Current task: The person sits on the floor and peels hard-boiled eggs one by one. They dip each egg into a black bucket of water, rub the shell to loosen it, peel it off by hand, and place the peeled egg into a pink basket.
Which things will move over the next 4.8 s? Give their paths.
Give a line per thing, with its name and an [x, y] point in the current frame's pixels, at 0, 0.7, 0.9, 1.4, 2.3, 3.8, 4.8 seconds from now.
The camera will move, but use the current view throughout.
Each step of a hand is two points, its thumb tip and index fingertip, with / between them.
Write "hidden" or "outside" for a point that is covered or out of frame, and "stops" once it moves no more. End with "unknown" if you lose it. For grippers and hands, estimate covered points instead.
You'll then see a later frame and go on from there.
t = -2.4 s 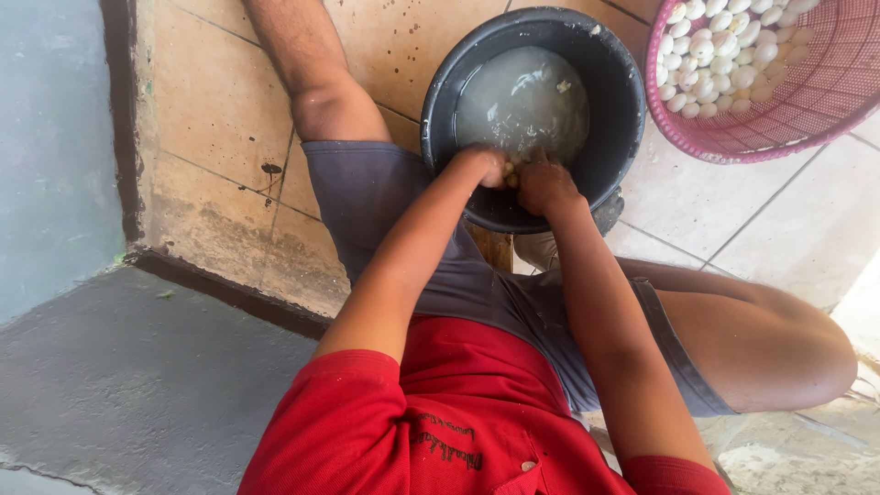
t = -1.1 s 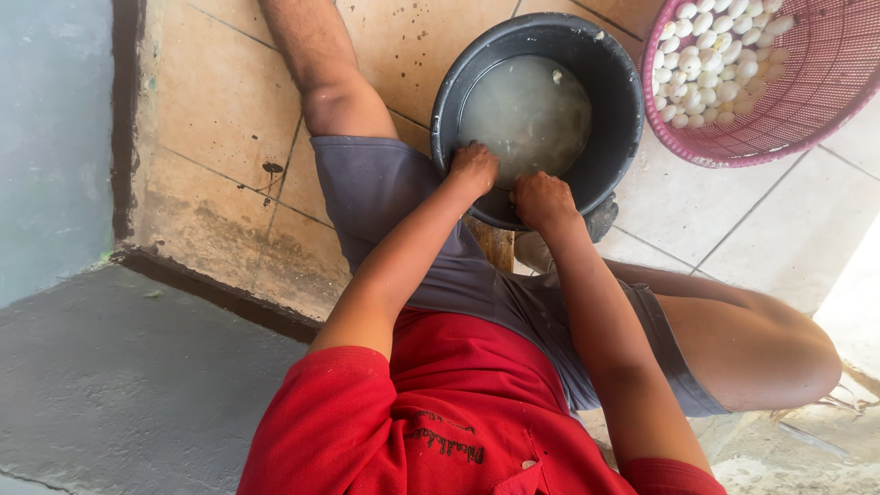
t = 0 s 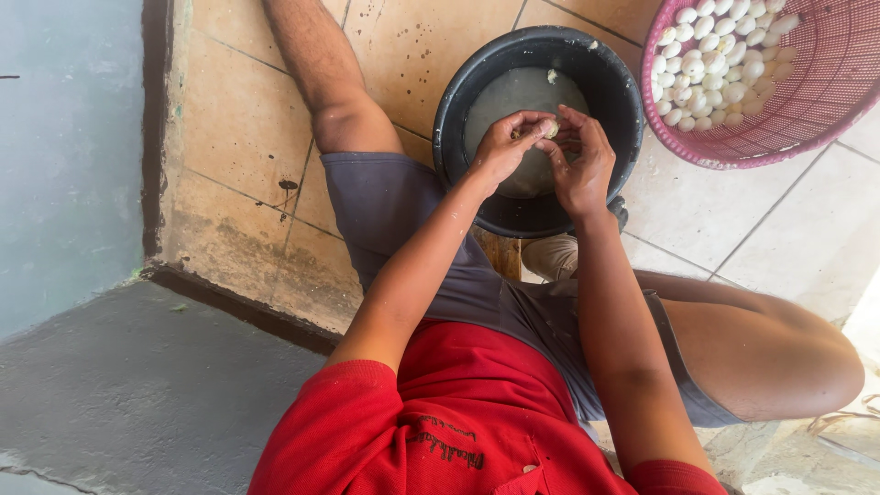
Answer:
small boiled egg: [550, 129] [547, 123] [556, 127] [553, 112] [554, 120] [545, 115] [562, 121]
left hand: [550, 124]/[553, 119] [546, 125]/[558, 111] [552, 129]/[565, 114] [556, 121]/[562, 92] [558, 123]/[567, 100] [545, 112]/[559, 97] [552, 111]/[574, 106]
right hand: [543, 140]/[558, 119] [562, 128]/[564, 125] [568, 123]/[569, 127] [574, 122]/[581, 111] [567, 125]/[575, 132] [595, 114]/[593, 119] [576, 120]/[576, 124]

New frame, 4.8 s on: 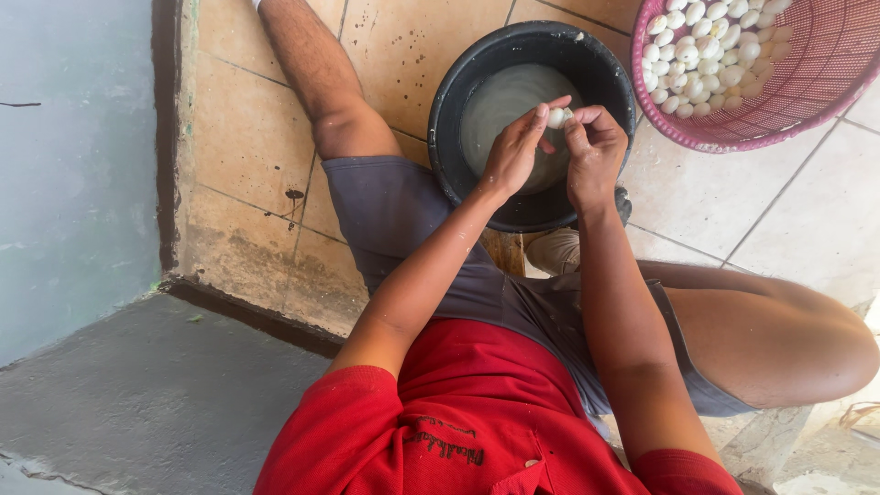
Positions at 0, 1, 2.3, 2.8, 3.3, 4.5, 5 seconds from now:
small boiled egg: [557, 118] [548, 119] [547, 110] [547, 110] [572, 133] hidden hidden
left hand: [545, 109]/[568, 103] [545, 119]/[564, 108] [541, 106]/[557, 99] [540, 107]/[555, 100] [525, 137]/[531, 116] [524, 161]/[526, 162] [505, 180]/[502, 176]
right hand: [570, 117]/[571, 120] [565, 118]/[568, 120] [566, 113]/[571, 115] [570, 112]/[576, 111] [596, 108]/[576, 104] [537, 197]/[537, 193] [530, 170]/[537, 167]

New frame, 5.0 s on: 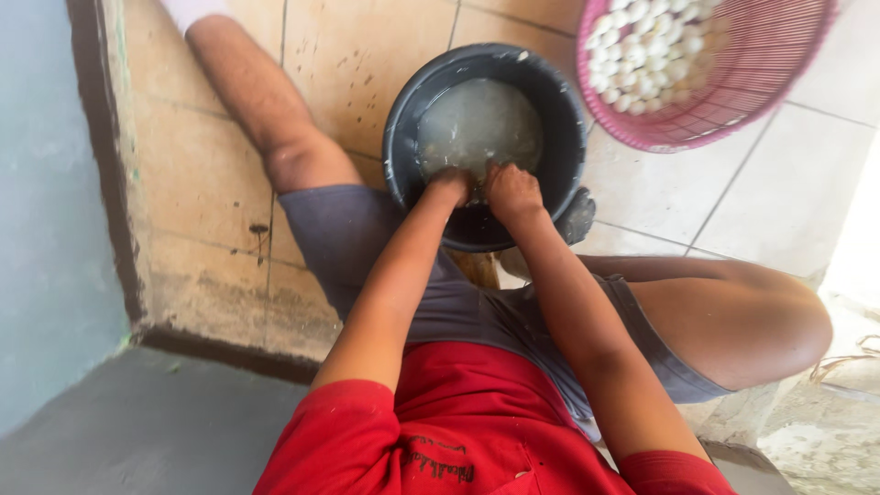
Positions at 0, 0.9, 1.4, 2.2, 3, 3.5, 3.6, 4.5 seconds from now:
left hand: [470, 190]/[467, 187] [453, 186]/[461, 174] [487, 158]/[487, 162] [491, 147]/[503, 136] [495, 147]/[507, 127] [495, 144]/[506, 129] [493, 141]/[504, 125] [501, 152]/[513, 137]
right hand: [491, 182]/[498, 177] [492, 210]/[491, 206] [506, 167]/[511, 167] [506, 153]/[509, 138] [516, 150]/[523, 150] [511, 153]/[517, 150] [505, 158]/[510, 153] [517, 144]/[522, 148]

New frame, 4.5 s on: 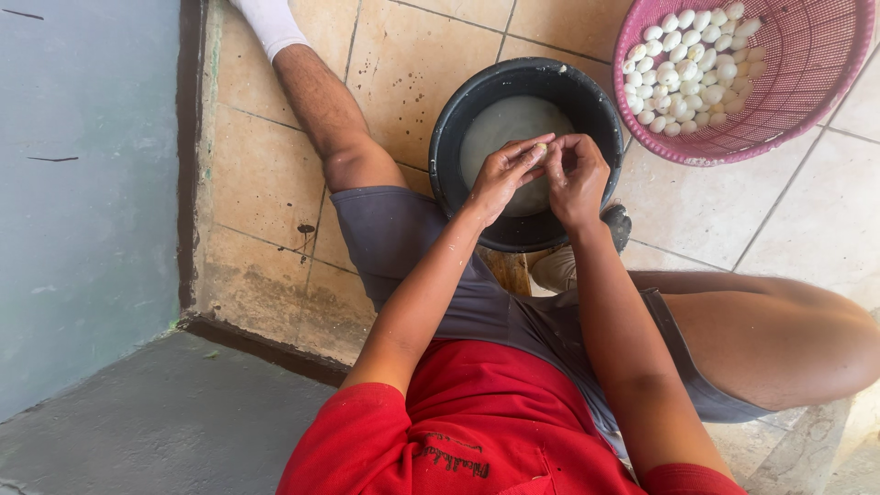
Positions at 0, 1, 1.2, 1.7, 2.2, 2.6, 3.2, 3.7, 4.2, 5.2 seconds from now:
small boiled egg: [540, 150] [530, 136] [531, 137] [536, 140] [526, 140] [528, 138] [534, 139] [526, 137] [530, 141] [511, 169]
left hand: [536, 151]/[549, 139] [526, 139]/[531, 123] [530, 146]/[528, 128] [530, 140]/[539, 121] [522, 135]/[531, 113] [526, 139]/[529, 111] [528, 136]/[544, 124] [516, 133]/[533, 124] [529, 142]/[543, 129] [507, 161]/[514, 164]
right hand: [551, 141]/[556, 147] [566, 142]/[569, 134] [540, 150]/[548, 138] [555, 140]/[553, 144] [577, 137]/[569, 136] [540, 147]/[545, 141] [555, 139]/[549, 147] [573, 135]/[573, 143] [541, 151]/[545, 144] [538, 177]/[560, 157]

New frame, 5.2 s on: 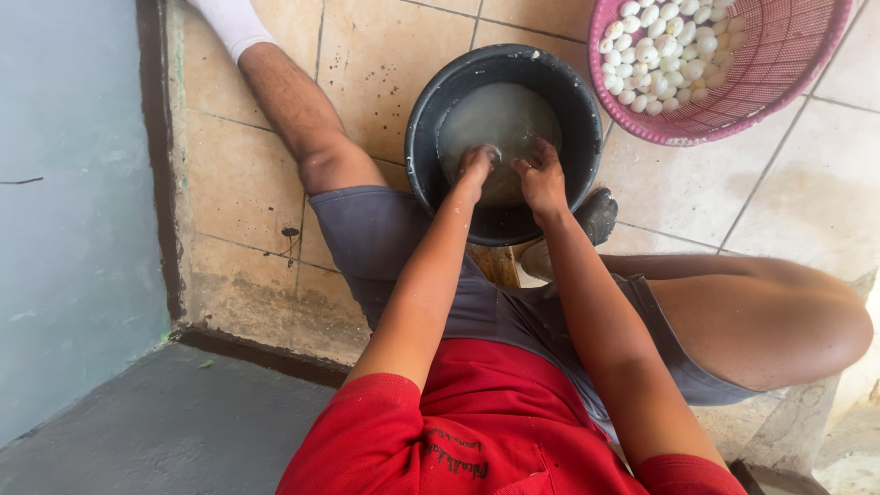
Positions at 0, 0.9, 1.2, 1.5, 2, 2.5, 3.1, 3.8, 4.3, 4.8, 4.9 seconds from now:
left hand: [486, 146]/[493, 148] [655, 93]/[639, 77] [503, 122]/[509, 124] [481, 187]/[481, 166] [475, 185]/[479, 183] [476, 186]/[477, 156] [480, 217]/[468, 188] [470, 211]/[484, 173] [477, 189]/[487, 184] [507, 143]/[506, 156] [504, 141]/[506, 151]
right hand: [516, 163]/[539, 140] [477, 201]/[485, 185] [490, 206]/[496, 183] [503, 216]/[502, 210] [494, 177]/[495, 166] [485, 186]/[478, 166] [483, 196]/[479, 174] [488, 212]/[487, 209] [487, 216]/[488, 214] [492, 163]/[500, 144] [495, 158]/[504, 138]

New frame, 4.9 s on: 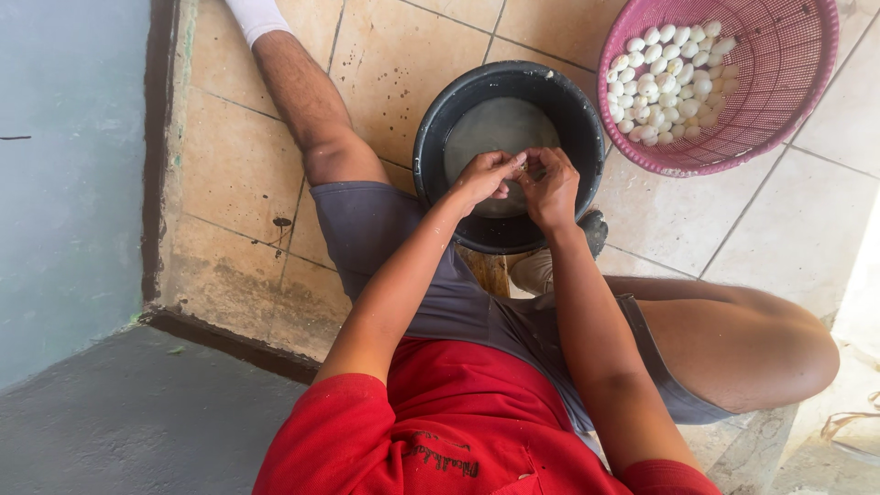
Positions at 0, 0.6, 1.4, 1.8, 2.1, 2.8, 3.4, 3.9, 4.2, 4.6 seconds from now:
small boiled egg: [520, 165] [521, 146] [527, 143] [530, 149] [528, 141] [525, 148] [531, 147] [519, 149] [530, 152] [528, 140]
left hand: [522, 158]/[521, 168] [521, 146]/[522, 141] [525, 147]/[532, 137] [528, 150]/[537, 136] [534, 145]/[544, 128] [531, 151]/[540, 125] [519, 143]/[538, 141] [516, 147]/[526, 143] [522, 152]/[531, 145] [531, 140]/[540, 128]
right hand: [514, 171]/[526, 153] [523, 158]/[530, 139] [534, 148]/[535, 145] [545, 142]/[539, 149] [545, 143]/[538, 148] [538, 149]/[542, 149] [554, 145]/[549, 150] [527, 152]/[527, 147] [543, 144]/[539, 148] [551, 144]/[545, 145]

